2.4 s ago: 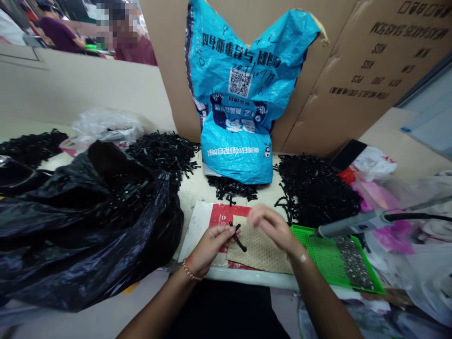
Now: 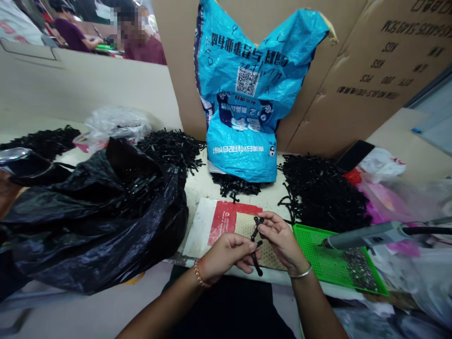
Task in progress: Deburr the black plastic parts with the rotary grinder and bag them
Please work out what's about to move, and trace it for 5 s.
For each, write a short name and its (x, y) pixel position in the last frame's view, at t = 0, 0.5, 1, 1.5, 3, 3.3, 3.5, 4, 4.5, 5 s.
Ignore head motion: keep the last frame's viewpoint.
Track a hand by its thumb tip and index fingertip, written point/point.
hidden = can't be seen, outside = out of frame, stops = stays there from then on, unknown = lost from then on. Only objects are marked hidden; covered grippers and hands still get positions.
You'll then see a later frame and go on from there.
grey rotary grinder: (364, 235) (364, 235) (364, 235) (364, 235) (364, 235) (365, 213) (377, 223) (373, 227) (370, 224) (370, 223)
black plastic linkage part: (255, 249) (255, 245) (253, 240) (252, 239) (254, 236) (282, 239) stops
left hand: (259, 245)/(260, 256) (259, 243)/(259, 253) (257, 237)/(256, 246) (255, 236)/(256, 245) (257, 231)/(252, 234) (287, 232)/(279, 233) (293, 238)/(281, 238) stops
right hand: (259, 227)/(259, 216) (257, 227)/(258, 216) (256, 227)/(259, 217) (255, 226)/(257, 218) (293, 240)/(309, 227) (331, 213)/(347, 201) (337, 217)/(341, 211) (340, 221)/(339, 221) stops

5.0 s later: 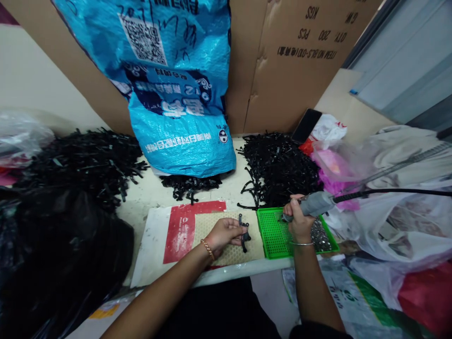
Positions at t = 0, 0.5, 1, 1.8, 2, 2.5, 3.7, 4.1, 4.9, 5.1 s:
grey rotary grinder: (311, 205) (310, 206) (297, 228) (260, 237) (259, 236) (253, 239) (309, 211) (309, 209) (305, 209) (325, 222)
right hand: (292, 199)/(293, 199) (289, 201)/(291, 200) (294, 204)/(291, 199) (267, 206)/(267, 203) (265, 207)/(266, 203) (258, 209)/(260, 206) (292, 195)/(293, 194) (290, 195)/(292, 194) (290, 197)/(293, 194) (306, 200)/(304, 196)

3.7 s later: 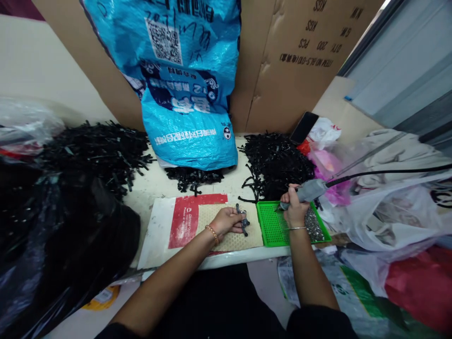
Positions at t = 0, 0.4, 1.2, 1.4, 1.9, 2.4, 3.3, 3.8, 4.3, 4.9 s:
grey rotary grinder: (305, 193) (304, 193) (302, 193) (324, 196) (286, 204) (286, 204) (274, 208) (319, 199) (305, 191) (305, 192)
right hand: (290, 187)/(291, 186) (288, 187)/(290, 187) (288, 188)/(290, 187) (302, 189)/(301, 187) (267, 201)/(267, 199) (266, 201)/(267, 198) (253, 210)/(254, 208) (297, 193)/(299, 190) (289, 186)/(291, 185) (288, 187)/(290, 186)

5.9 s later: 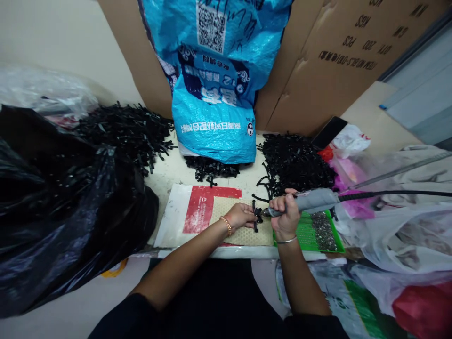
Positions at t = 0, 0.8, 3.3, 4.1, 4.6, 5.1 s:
grey rotary grinder: (307, 202) (303, 202) hidden hidden (322, 206) (322, 206)
black plastic arm piece: hidden hidden hidden hidden (243, 204) (225, 210)
left hand: (260, 220)/(259, 215) (262, 220)/(260, 215) (189, 167)/(183, 151) unknown
right hand: (288, 195)/(287, 193) (286, 196)/(285, 194) (257, 200)/(253, 195) unknown

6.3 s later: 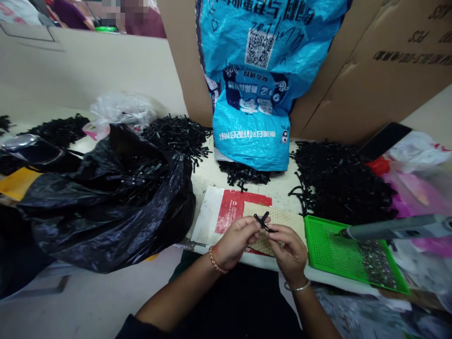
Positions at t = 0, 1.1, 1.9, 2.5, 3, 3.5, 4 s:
black plastic linkage part: (261, 222) (266, 223) (230, 214) (242, 226) (262, 244) (266, 245) (268, 235)
left hand: (265, 224)/(263, 233) (269, 226)/(269, 232) (228, 207)/(230, 217) (238, 215)/(244, 221) (264, 241)/(265, 248) (269, 242)/(269, 249) (271, 236)/(270, 248)
right hand: (269, 238)/(270, 237) (274, 237)/(268, 232) (242, 190)/(243, 190) (251, 218)/(247, 218) (268, 227)/(262, 227) (275, 234)/(267, 222) (272, 231)/(268, 226)

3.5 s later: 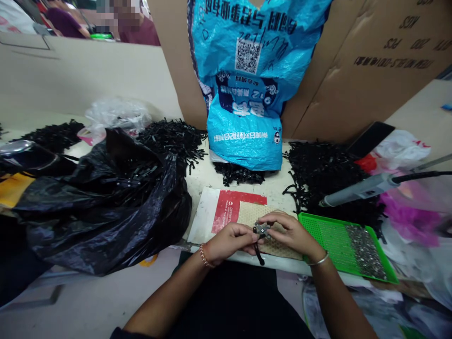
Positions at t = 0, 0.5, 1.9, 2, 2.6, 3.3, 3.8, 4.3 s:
grey rotary grinder: (359, 190) (359, 190) (359, 190) (359, 190) (359, 190) (359, 190) (359, 190) (375, 202)
black plastic linkage part: (258, 241) (261, 231) (260, 235) (260, 235) (259, 234) (248, 216) (259, 226) (285, 225)
left hand: (261, 237)/(262, 245) (264, 232)/(263, 244) (262, 232)/(262, 242) (263, 232)/(261, 241) (264, 230)/(262, 240) (253, 217)/(248, 212) (264, 221)/(261, 224) (294, 223)/(287, 225)
right hand: (268, 231)/(260, 219) (266, 228)/(261, 223) (266, 224)/(269, 216) (264, 227)/(266, 214) (263, 221)/(265, 210) (256, 223)/(257, 218) (301, 228)/(317, 216) (343, 197)/(346, 193)

